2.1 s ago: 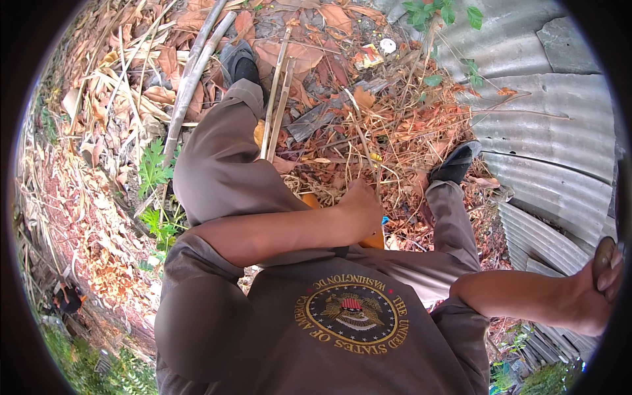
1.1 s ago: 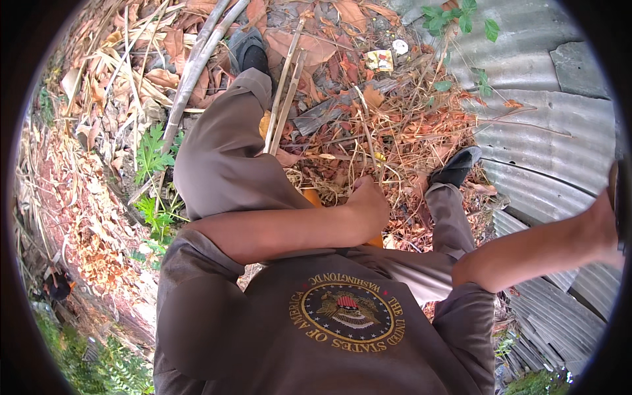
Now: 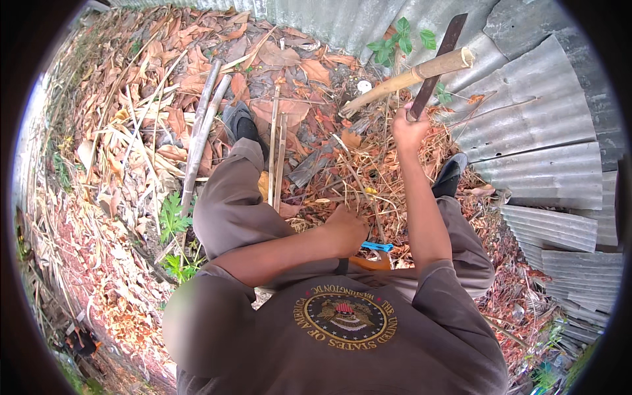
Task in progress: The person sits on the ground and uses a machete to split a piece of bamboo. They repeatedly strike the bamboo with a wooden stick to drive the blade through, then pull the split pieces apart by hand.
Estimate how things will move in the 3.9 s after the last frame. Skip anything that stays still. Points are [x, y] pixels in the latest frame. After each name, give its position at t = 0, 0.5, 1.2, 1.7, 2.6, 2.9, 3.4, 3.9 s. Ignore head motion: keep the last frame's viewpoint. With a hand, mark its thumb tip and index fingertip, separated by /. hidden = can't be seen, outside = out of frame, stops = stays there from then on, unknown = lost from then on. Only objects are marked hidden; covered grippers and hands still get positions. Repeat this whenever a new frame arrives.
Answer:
machete with wooden handle: [434, 71] [412, 71] [380, 160] [393, 146] [397, 185] [389, 169] [396, 58] [398, 42]
short yellow bamboo tube: [407, 80] [394, 74] [381, 122] [391, 145] [401, 173] [415, 166] [421, 103] [412, 84]
left hand: [354, 249]/[354, 233] [372, 159]/[370, 148] [401, 198]/[373, 167] [374, 207]/[355, 188] [349, 188]/[323, 181] [357, 175]/[326, 166] [358, 68]/[336, 88] [348, 61]/[330, 67]
right hand: [418, 99]/[421, 98] [395, 105]/[398, 102] [365, 175]/[372, 168] [351, 190]/[362, 182] [433, 240]/[442, 221] [475, 180]/[485, 169] [504, 188]/[517, 177] [465, 233]/[473, 228]

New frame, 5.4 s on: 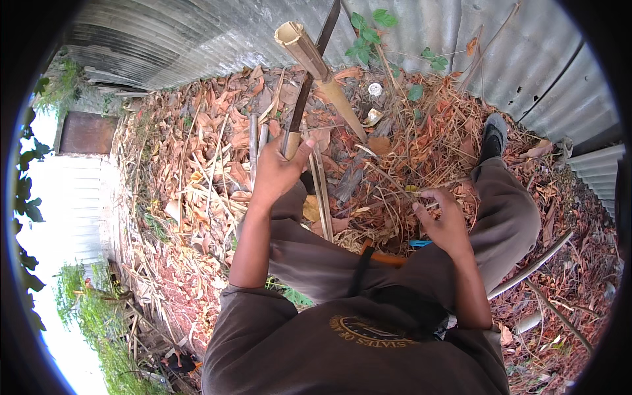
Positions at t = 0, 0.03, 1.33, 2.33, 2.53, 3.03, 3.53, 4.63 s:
machete with wooden handle: [307, 84] [314, 83] [387, 93] [448, 203] [435, 206] [474, 133] [489, 120] [447, 191]
short yellow bamboo tube: [326, 82] [328, 81] [383, 82] [398, 119] [385, 103] [438, 131] [460, 115] [376, 133]
left hand: [310, 141]/[304, 150] [327, 143]/[319, 153] [397, 109]/[377, 87] [384, 97]/[370, 101] [372, 80]/[355, 85] [421, 150]/[416, 146] [445, 162]/[436, 156] [357, 133]/[349, 123]
right hand: [419, 207]/[426, 195] [416, 207]/[424, 194] [392, 152]/[398, 164] [445, 275]/[450, 284] [428, 288]/[431, 299] [404, 209]/[410, 222] [439, 181]/[441, 196] [453, 285]/[456, 295]

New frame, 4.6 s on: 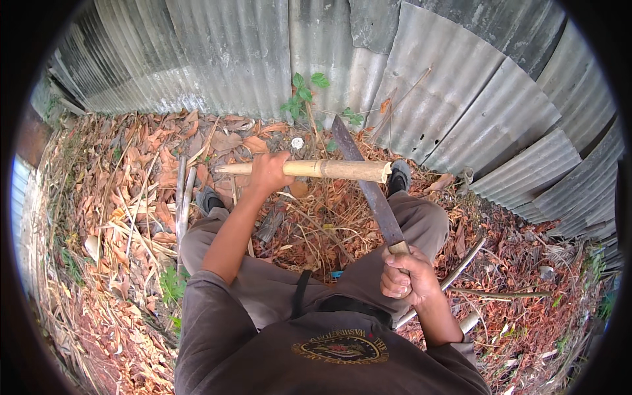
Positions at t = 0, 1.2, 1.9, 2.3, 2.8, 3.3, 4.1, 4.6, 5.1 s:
machete with wooden handle: [371, 190] [557, 212] [409, 197] [395, 191] [435, 190] [444, 298] [426, 307] [428, 308] [470, 205]
short yellow bamboo tube: [308, 169] [273, 119] [285, 142] [276, 136] [203, 145] [154, 217] [184, 207] [193, 203] [193, 203]
long weathered grey bamboo piece: [449, 278] [449, 278] [449, 278] [449, 278] [449, 278] [449, 278] [449, 272] [453, 277] [482, 113]
left hand: [293, 168]/[288, 160] [290, 140]/[286, 146] [294, 122]/[289, 127] [260, 109]/[273, 109] [188, 109]/[189, 123] [116, 264]/[121, 259] [151, 254]/[160, 259] [135, 215]/[143, 212] [439, 77]/[401, 15]
right hand: [390, 257]/[395, 264] [522, 261]/[519, 258] [401, 253]/[401, 257] [390, 248]/[389, 250] [409, 241]/[410, 243] [428, 305]/[431, 310] [408, 310]/[418, 320] [407, 313]/[409, 322] [443, 249]/[454, 241]

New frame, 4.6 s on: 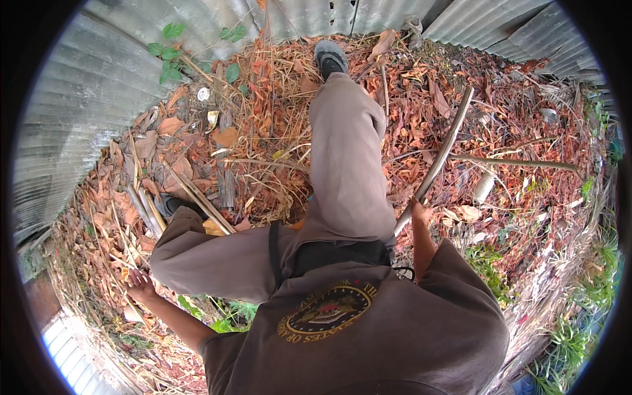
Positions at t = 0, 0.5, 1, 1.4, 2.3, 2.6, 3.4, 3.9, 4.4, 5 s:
machete with wooden handle: [431, 183] [424, 60] outside hidden [116, 129] [170, 147] [181, 146] [199, 145] [204, 145] [225, 154]
long weathered grey bamboo piece: [440, 161] hidden hidden [71, 98] [122, 133] [133, 140] [126, 134] [113, 155] [110, 156] [108, 175]
right hand: [411, 197]/[419, 205] [411, 130]/[422, 113] [316, 84]/[318, 66] [263, 255]/[247, 211] [183, 205]/[190, 197] [212, 183]/[220, 182] [209, 166]/[217, 164] [236, 147]/[235, 141] [224, 145]/[224, 140] [239, 154]/[240, 146]

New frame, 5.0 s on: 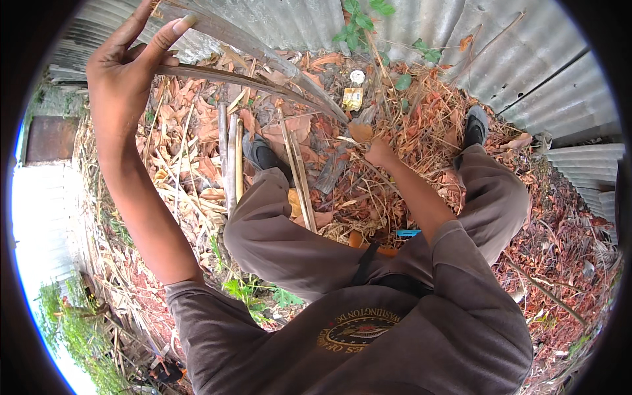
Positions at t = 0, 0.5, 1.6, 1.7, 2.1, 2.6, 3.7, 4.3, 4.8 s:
machete with wooden handle: [355, 143] [355, 142] [381, 153] [393, 179] [370, 110] [441, 31] hidden hidden hidden
long weathered grey bamboo piece: [252, 82] [250, 78] [233, 103] [234, 135] [269, 213] [241, 216] [160, 152] [129, 139] [128, 149]
split half of grey bamboo: [257, 49] [273, 55] [238, 70] [229, 109] [272, 209] [418, 101] [538, 149] [541, 151] [518, 144]
left hand: [180, 26]/outside [181, 11]/outside [170, 61]/[152, 32] [164, 117]/[136, 89] [250, 243]/[217, 231] [183, 206]/[108, 196] [75, 258]/[72, 256] [98, 290]/[94, 286] [108, 285]/[107, 286]
right hand: [369, 153]/[371, 146] [369, 154]/[372, 153] [403, 178]/[404, 179] [412, 202]/[414, 204] [347, 206]/[361, 169] [395, 126]/[401, 102] [599, 172]/[597, 177] [584, 153]/[583, 162] [582, 147]/[581, 160]

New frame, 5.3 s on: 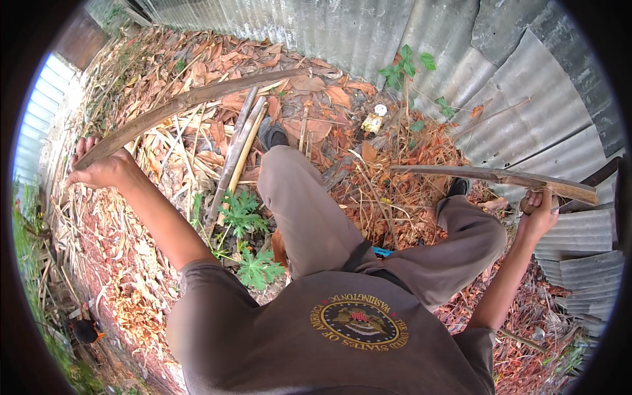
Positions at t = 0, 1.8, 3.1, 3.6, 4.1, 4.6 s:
machete with wooden handle: [589, 184] [489, 113] [481, 119] [490, 126] [487, 119] [476, 117]
long weathered grey bamboo piece: [183, 102] [453, 115] [452, 120] stops
split half of grey bamboo: [497, 176] [464, 192] stops
left hand: [70, 189]/[77, 156] [425, 17]/[478, 65] [438, 22]/[473, 53] [439, 24]/[463, 45] [434, 23]/[465, 46] [437, 29]/[458, 46]
right hand: [545, 187]/[545, 193] [461, 204]/[462, 204] [462, 207]/[469, 194] [470, 220]/[469, 201] [465, 207]/[475, 189] [454, 208]/[460, 191]

